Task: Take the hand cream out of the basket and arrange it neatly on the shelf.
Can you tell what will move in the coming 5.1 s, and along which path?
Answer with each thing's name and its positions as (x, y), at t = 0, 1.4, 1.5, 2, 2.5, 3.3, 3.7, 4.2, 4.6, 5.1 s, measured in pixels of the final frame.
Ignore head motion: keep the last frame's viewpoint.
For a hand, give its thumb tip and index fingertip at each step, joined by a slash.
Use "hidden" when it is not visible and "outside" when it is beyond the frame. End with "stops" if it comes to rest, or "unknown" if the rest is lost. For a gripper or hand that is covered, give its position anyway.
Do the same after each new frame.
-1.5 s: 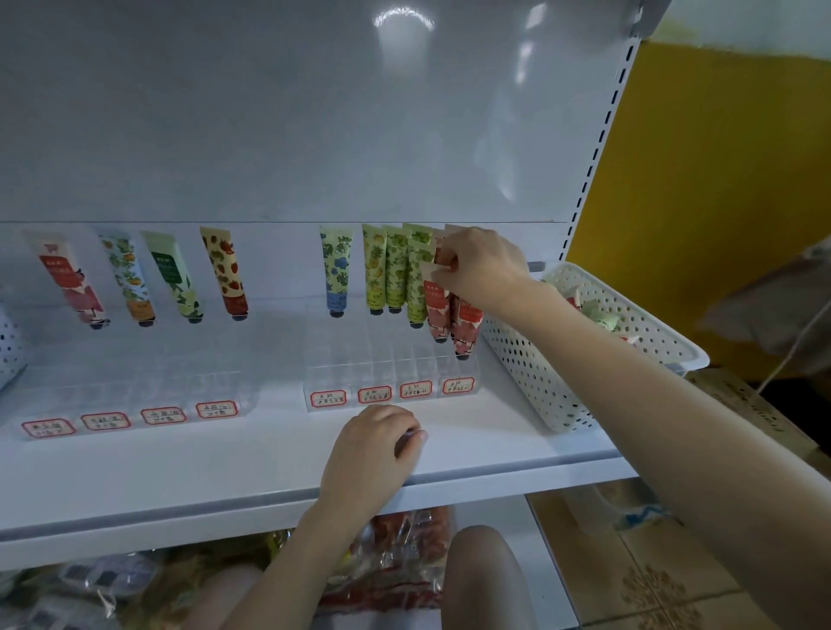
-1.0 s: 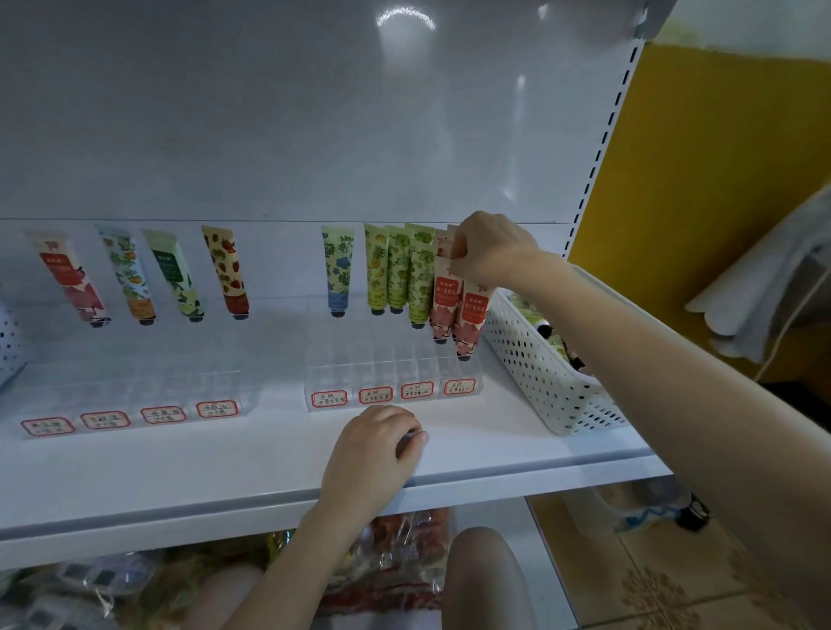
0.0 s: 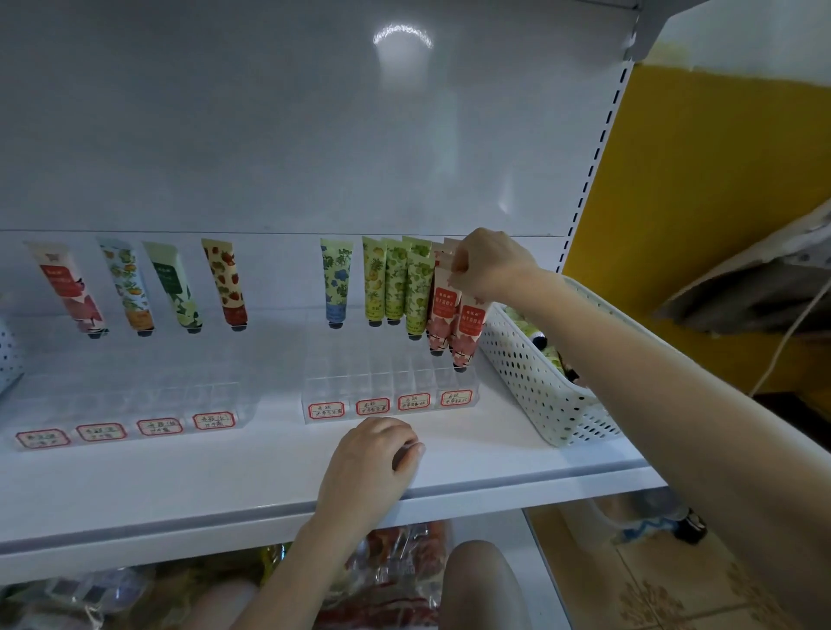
pink hand cream tube: hidden hidden hidden (598, 370) (598, 370) (591, 369) (600, 360) (562, 287) (459, 325) (447, 328)
green patterned hand cream tube: hidden hidden hidden hidden hidden hidden (601, 260) (431, 321) (351, 396) (356, 402)
pink hand cream tube: hidden hidden hidden hidden hidden hidden (577, 255) (415, 356) (340, 439) (345, 439)
left hand: (420, 435)/(422, 430) (424, 458)/(423, 466) (424, 452)/(420, 464) (423, 443)/(421, 445) (532, 370)/(523, 363) (607, 350)/(587, 339) (626, 270)/(596, 260) (447, 283)/(448, 305) (363, 373)/(363, 387) (368, 373)/(368, 386)
right hand: (461, 274)/(458, 284) (482, 252)/(473, 254) (482, 253)/(472, 253) (534, 239)/(523, 241) (638, 311)/(634, 328) (620, 336)/(636, 345) (613, 331)/(619, 342) (589, 229)/(586, 245) (470, 284)/(466, 291) (455, 289)/(457, 295)

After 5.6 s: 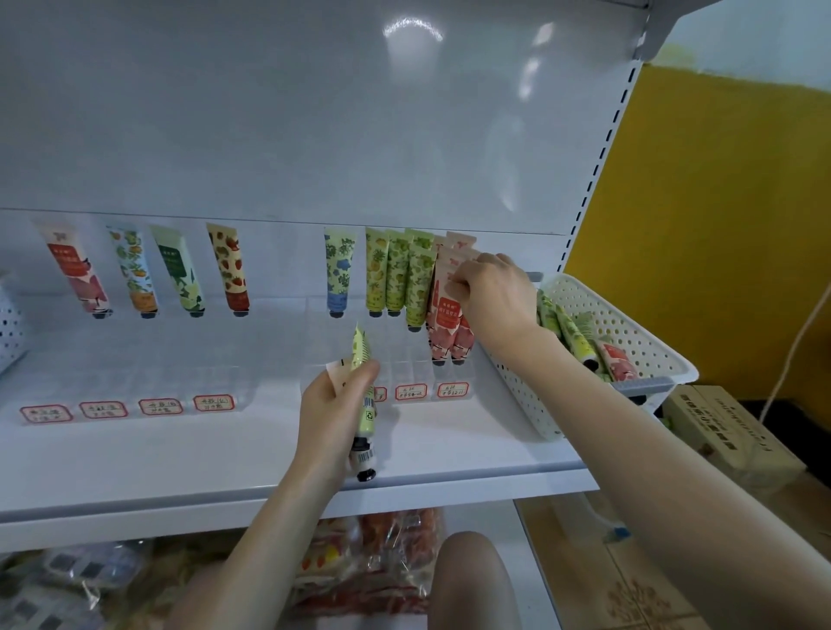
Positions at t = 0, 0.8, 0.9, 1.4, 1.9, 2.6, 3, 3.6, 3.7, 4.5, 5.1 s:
green patterned hand cream tube: (364, 386) (382, 391) (386, 381) (401, 367) (418, 279) (418, 294) (417, 300) (417, 302) (417, 301) (424, 289) (424, 289)
pink hand cream tube: (352, 421) (364, 413) (363, 403) (354, 379) (317, 421) (312, 428) (312, 430) (312, 429) (313, 429) (371, 342) (416, 361)
left hand: (376, 358)/(379, 368) (396, 360)/(392, 363) (410, 364)/(390, 355) (405, 360)/(379, 348) (311, 365)/(314, 374) (305, 373)/(307, 386) (304, 373)/(309, 388) (306, 373)/(309, 386) (309, 372)/(312, 385) (336, 298)/(354, 290) (401, 313)/(399, 298)
right hand: (456, 269)/(458, 276) (461, 264)/(463, 270) (463, 250)/(460, 259) (407, 322)/(416, 334) (408, 220)/(421, 236) (392, 233)/(409, 239) (396, 238)/(407, 239) (400, 236)/(410, 242) (401, 232)/(411, 229) (380, 379)/(383, 350) (409, 385)/(407, 375)

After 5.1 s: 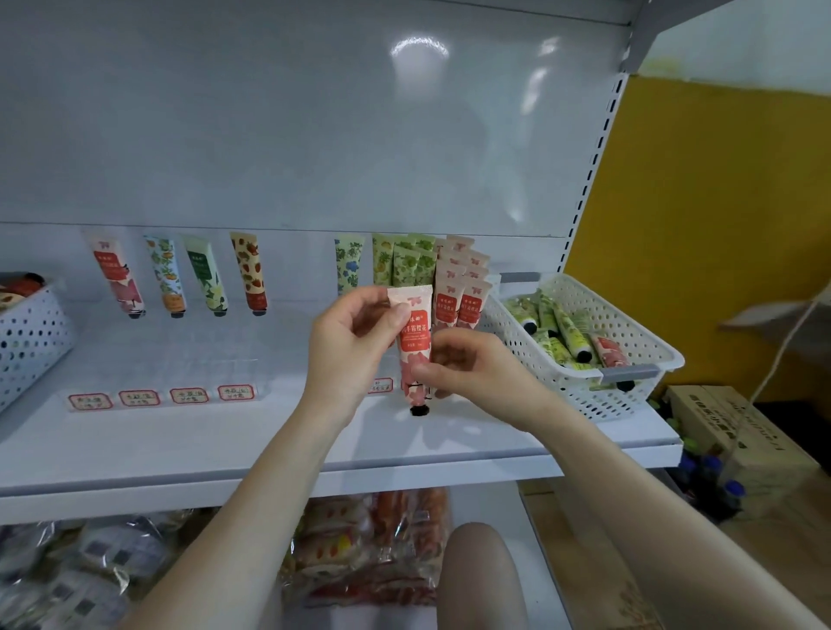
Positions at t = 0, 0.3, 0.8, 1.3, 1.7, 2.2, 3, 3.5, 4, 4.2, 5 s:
pink hand cream tube: (414, 346) (491, 292) (472, 323) (470, 331) (470, 330) (475, 331) (491, 330) (481, 330) (473, 330) (471, 330) (480, 331)
left hand: (401, 304)/(399, 290) (411, 416)/(408, 416) (403, 425)/(398, 431) (405, 424)/(400, 428) (405, 424)/(400, 431) (404, 428)/(399, 435) (506, 366)/(502, 358) (457, 409)/(450, 416) (453, 429)/(451, 438) (452, 427)/(450, 435) (459, 418)/(455, 426)
right hand: (409, 368)/(407, 359) (473, 301)/(492, 284) (468, 329)/(477, 317) (463, 341)/(471, 324) (464, 340)/(474, 328) (464, 348)/(477, 343) (626, 318)/(629, 322) (486, 295)/(504, 295) (477, 293)/(478, 294) (474, 294)/(475, 295) (492, 282)/(498, 279)

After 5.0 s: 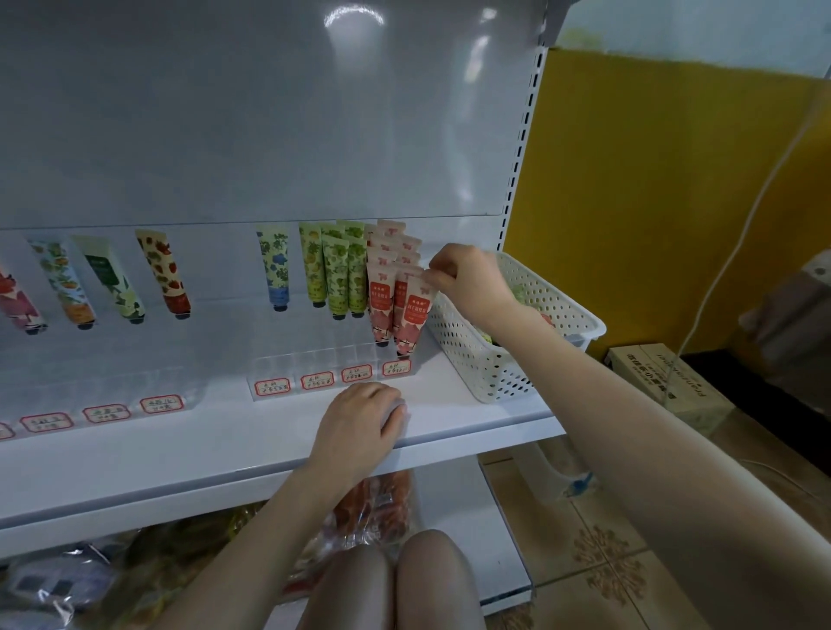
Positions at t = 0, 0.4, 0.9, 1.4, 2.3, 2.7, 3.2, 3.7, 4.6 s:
pink hand cream tube: (541, 326) (541, 326) (541, 326) (541, 326) (541, 326) (541, 326) (541, 326) (541, 326) (551, 270)
left hand: (400, 405)/(398, 412) (397, 410)/(394, 416) (394, 409)/(392, 417) (393, 409)/(391, 418) (394, 409)/(391, 417) (395, 411)/(394, 420) (407, 396)/(402, 405) (480, 297)/(482, 303) (481, 276)/(469, 259)
right hand: (423, 266)/(431, 263) (409, 300)/(417, 295) (409, 296)/(417, 299) (409, 299)/(423, 306) (409, 297)/(416, 301) (409, 297)/(419, 306) (430, 278)/(445, 281) (550, 303)/(558, 309) (540, 279)/(549, 281)

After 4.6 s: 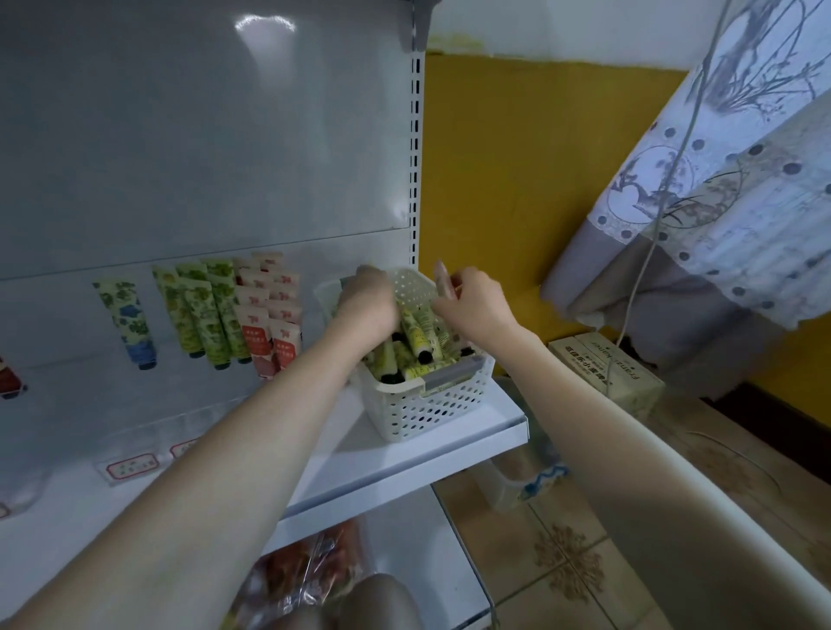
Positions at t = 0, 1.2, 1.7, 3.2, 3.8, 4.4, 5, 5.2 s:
pink hand cream tube: (447, 288) (259, 368) (194, 385) (250, 346) (256, 370) stops
green patterned hand cream tube: hidden (134, 503) (68, 538) (91, 511) (112, 515) (118, 511) (131, 510) (131, 509)
yellow-green pineapple hand cream tube: hidden (92, 427) (12, 460) (41, 435) (68, 444) (72, 441) (89, 440) (88, 440)
left hand: (378, 301)/(366, 283) (123, 430)/(101, 419) (66, 455)/(47, 449) (104, 442)/(69, 428) (122, 450)/(99, 436) (123, 446)/(106, 431) (136, 446)/(117, 433) (138, 446)/(115, 435)
right hand: (436, 299)/(446, 300) (250, 335)/(260, 310) (198, 341)/(194, 332) (250, 312)/(256, 293) (263, 325)/(275, 343) (262, 319)/(276, 323) (251, 319)/(271, 321) (252, 318)/(273, 319)

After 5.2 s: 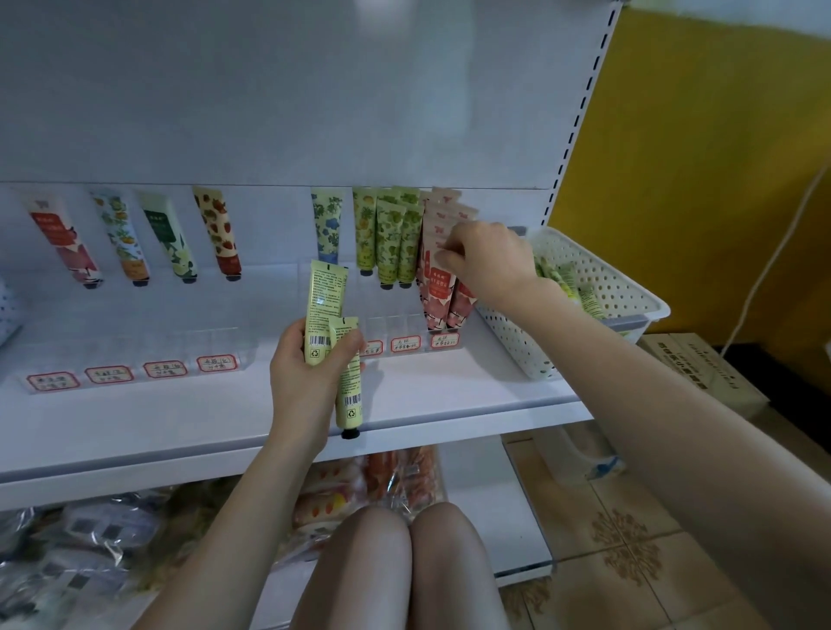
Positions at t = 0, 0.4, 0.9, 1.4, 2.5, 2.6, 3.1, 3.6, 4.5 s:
green patterned hand cream tube: (348, 378) (350, 376) (347, 375) (355, 376) (350, 342) (350, 331) (332, 323) (338, 339) (373, 256)
yellow-green pineapple hand cream tube: (323, 317) (324, 315) (321, 313) (331, 314) (315, 281) (308, 271) (253, 232) (298, 235) (282, 327)
left hand: (357, 330)/(340, 318) (360, 328)/(342, 314) (356, 327)/(339, 313) (363, 328)/(346, 313) (352, 295)/(346, 286) (350, 285)/(344, 278) (295, 246)/(298, 241) (336, 267)/(303, 249) (287, 330)/(282, 322)
right hand: (443, 243)/(452, 249) (500, 225)/(503, 235) (474, 248)/(481, 257) (470, 250)/(476, 257) (450, 239)/(445, 252) (405, 279)/(404, 292) (334, 346)/(330, 349) (337, 338)/(329, 346) (372, 232)/(382, 215)

